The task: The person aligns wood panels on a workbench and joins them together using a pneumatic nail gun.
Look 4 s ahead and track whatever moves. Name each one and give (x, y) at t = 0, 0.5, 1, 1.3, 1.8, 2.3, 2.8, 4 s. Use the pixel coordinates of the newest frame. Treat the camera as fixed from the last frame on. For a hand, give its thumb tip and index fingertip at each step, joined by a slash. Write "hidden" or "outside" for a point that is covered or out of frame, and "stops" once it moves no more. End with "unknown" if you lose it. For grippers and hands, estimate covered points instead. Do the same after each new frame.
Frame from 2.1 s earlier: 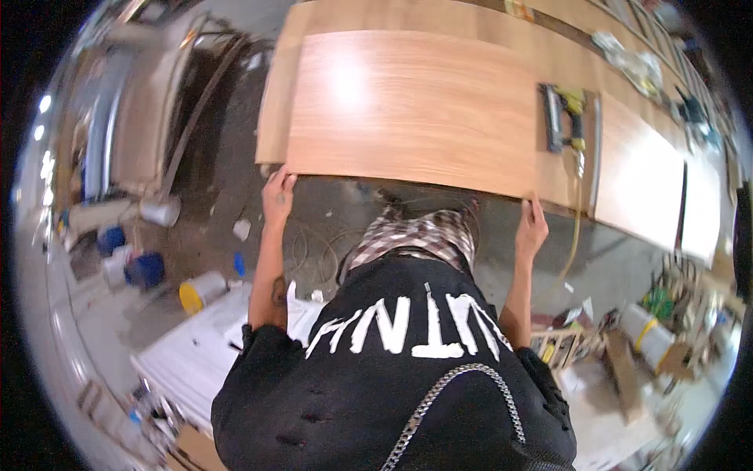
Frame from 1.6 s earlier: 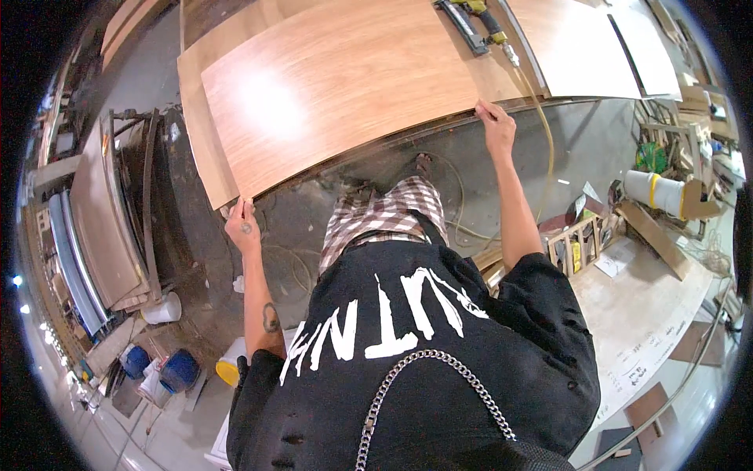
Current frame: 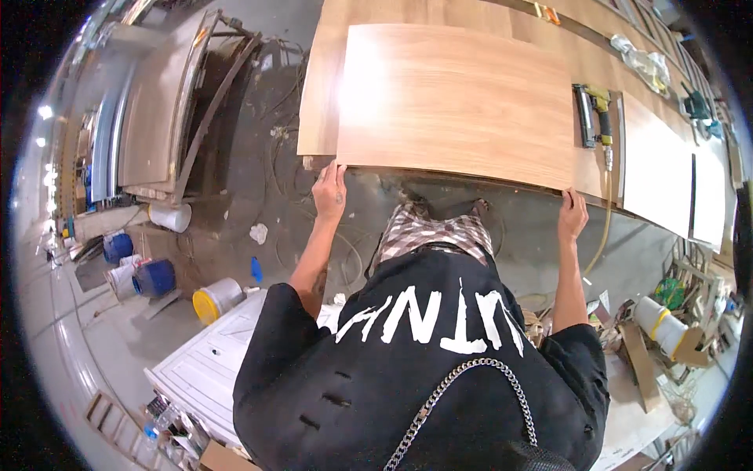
light wood laminated panel: (461, 100) (466, 104) (457, 99) (459, 99) (496, 91) (478, 90) (478, 103) (479, 116)
yellow pneumatic nail gun: (594, 114) (594, 114) (594, 114) (594, 114) (594, 114) (600, 131) (582, 236) (625, 256)
left hand: (344, 168)/(338, 160) (350, 174)/(343, 167) (312, 181)/(301, 159) (343, 205)/(342, 201) (544, 155)/(543, 128) (542, 155)/(537, 124) (551, 155)/(545, 127) (449, 103)/(406, 76)
right hand: (567, 194)/(569, 189) (572, 199)/(574, 195) (566, 195)/(569, 193) (561, 197)/(567, 194) (552, 200)/(554, 196) (599, 143)/(611, 133) (570, 239)/(570, 239) (613, 265)/(618, 257)

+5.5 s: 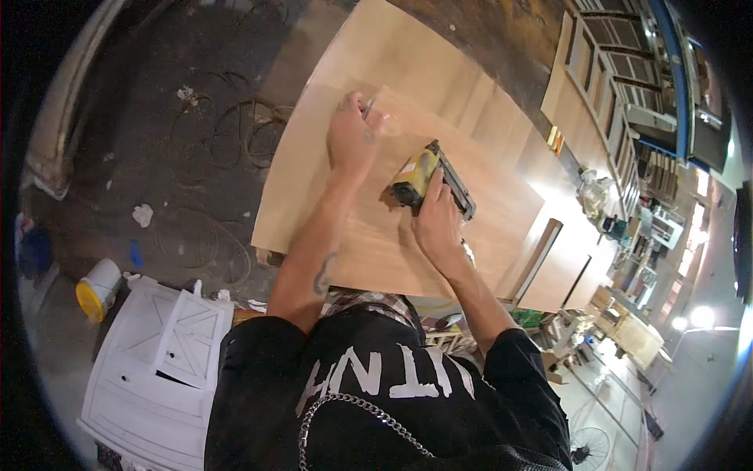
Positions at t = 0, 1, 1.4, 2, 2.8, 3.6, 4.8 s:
light wood laminated panel: (429, 206) (413, 201) (415, 198) (427, 212) (431, 206) (409, 201) hidden
yellow pneumatic nail gun: (432, 186) (416, 196) (416, 196) (416, 196) (416, 196) (416, 196) (414, 85)
left hand: (380, 115)/(359, 99) (366, 103)/(344, 103) (365, 103)/(346, 103) (358, 109)/(348, 100) (346, 99)/(331, 95) (344, 106)/(333, 87) unknown
right hand: (414, 209)/(436, 172) (517, 208)/(517, 219) (517, 207)/(518, 220) (517, 209)/(514, 211) (511, 205)/(509, 202) (471, 198)/(493, 184) (404, 81)/(422, 90)

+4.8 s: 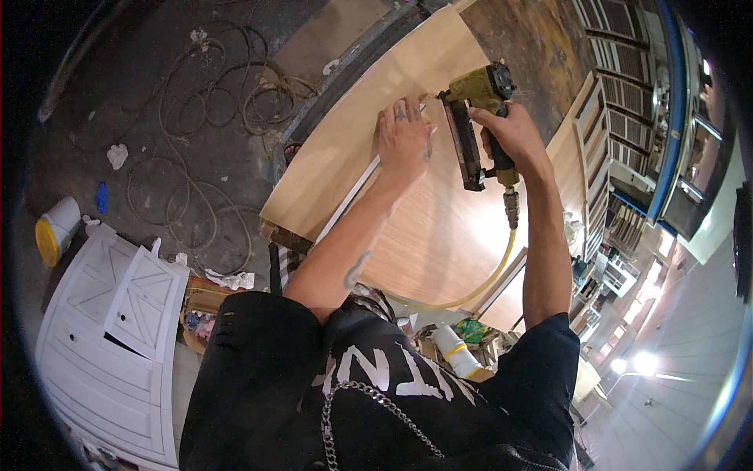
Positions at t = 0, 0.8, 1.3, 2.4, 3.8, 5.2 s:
light wood laminated panel: hidden (433, 233) (437, 241) (428, 260) (404, 253) (368, 287)
yellow pneumatic nail gun: (480, 118) (459, 231) (411, 275) (368, 268) (492, 306) (487, 293)
right hand: (473, 111)/(483, 124) (452, 231)/(459, 229) (403, 283)/(410, 277) (364, 285)/(376, 277) (489, 308)/(481, 300) (485, 290)/(480, 288)

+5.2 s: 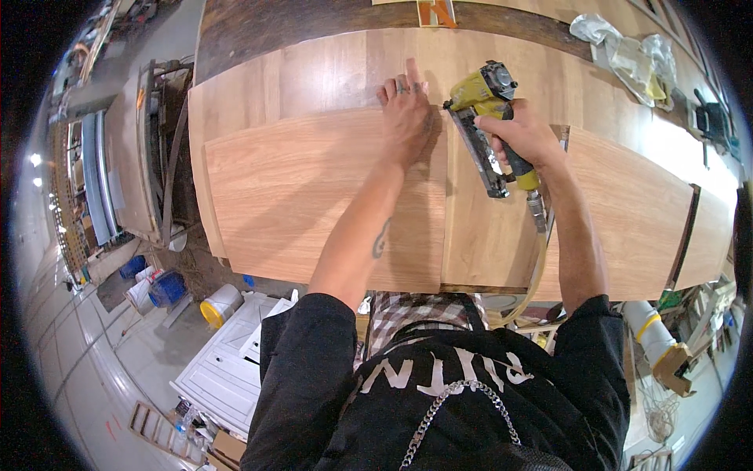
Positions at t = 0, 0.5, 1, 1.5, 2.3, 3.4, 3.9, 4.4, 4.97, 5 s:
light wood laminated panel: (324, 200) (324, 193) (323, 194) (328, 186) (334, 213) (336, 218) (336, 218) (306, 227) (326, 257) (328, 258)
yellow pneumatic nail gun: (488, 124) (491, 125) (593, 227) (579, 244) (579, 244) (493, 372) (350, 365) (325, 325) (305, 314) (305, 314)
left hand: (427, 103)/(408, 62) (428, 84)/(407, 57) (287, 237)/(292, 237) (242, 263)/(241, 252) (251, 276)/(246, 269) (252, 277)/(249, 277) (269, 298)/(276, 287) (278, 297)/(282, 281) (286, 318)/(293, 308) (286, 318)/(293, 309)
right hand: (481, 122)/(487, 128) (477, 129)/(491, 134) (577, 231)/(600, 218) (467, 271)/(487, 258) (467, 273)/(477, 259) (491, 369)/(499, 363) (350, 365)/(352, 360) (324, 331)/(322, 320) (310, 319)/(303, 315) (310, 319)/(302, 315)

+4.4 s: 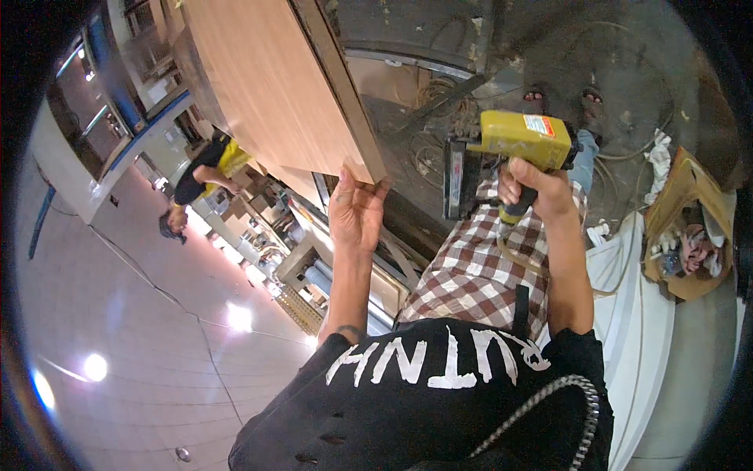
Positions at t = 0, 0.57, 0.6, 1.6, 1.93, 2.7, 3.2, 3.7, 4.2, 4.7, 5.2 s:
light wood laminated panel: (271, 82) (269, 64) (270, 62) (262, 60) (255, 56) (252, 43) (276, 46) (317, 29) (341, 53) (324, 69) (306, 87)
yellow pneumatic nail gun: (508, 155) (467, 177) (468, 177) (463, 184) (463, 187) (464, 184) (538, 193) hidden hidden hidden hidden
left hand: (341, 174)/(351, 155) (353, 187)/(369, 165) (353, 188)/(370, 165) (357, 200)/(368, 168) (358, 200)/(372, 168) (355, 198)/(375, 173) (361, 182)/(379, 164) (375, 190)/(389, 178) (377, 236)/(395, 222) (395, 214)/(410, 193) (321, 228)/(328, 203)
right hand: (515, 165)/(499, 154) (482, 176)/(470, 184) (481, 176)/(468, 184) (475, 186)/(460, 195) (474, 187)/(460, 193) (476, 187)/(466, 197) (553, 182)/(542, 187) unknown

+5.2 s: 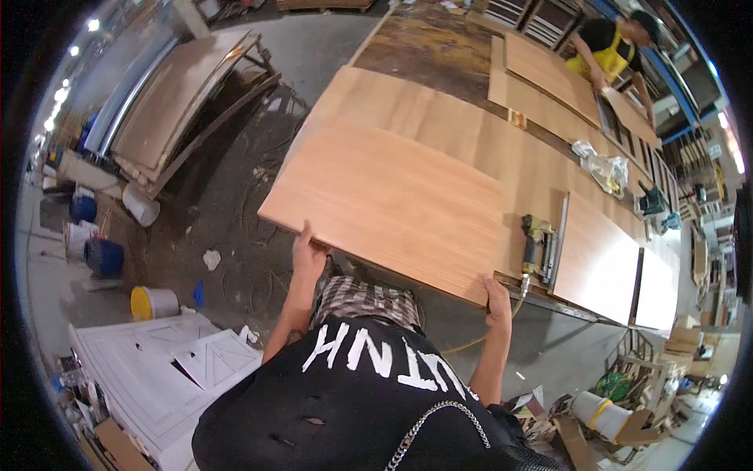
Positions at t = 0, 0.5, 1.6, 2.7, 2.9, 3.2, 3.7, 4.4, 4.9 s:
light wood laminated panel: (394, 203) (396, 178) (393, 152) (407, 86) (407, 86) (404, 83) (417, 75) stops
yellow pneumatic nail gun: (539, 245) (539, 245) (539, 245) (539, 245) (539, 245) (539, 245) (548, 255) (647, 338) (635, 322)
light wood laminated panel: (600, 259) (600, 259) (600, 259) (600, 259) (600, 259) (600, 259) (600, 259) (617, 278) (621, 276)
left hand: (306, 218)/(318, 214) (331, 191)/(344, 187) (331, 147)/(333, 151) (315, 151)/(317, 152) (355, 130)/(360, 136) (354, 106)/(366, 118) (439, 198)/(437, 203) (517, 277)/(507, 270) (532, 293)/(514, 284)
right hand: (488, 276)/(479, 282) (413, 289)/(405, 292) (391, 239)/(386, 239) (394, 158)/(392, 159) (399, 242)/(398, 239) (411, 365)/(411, 360) (521, 251)/(545, 253) (640, 332)/(641, 334) (633, 316)/(631, 323)

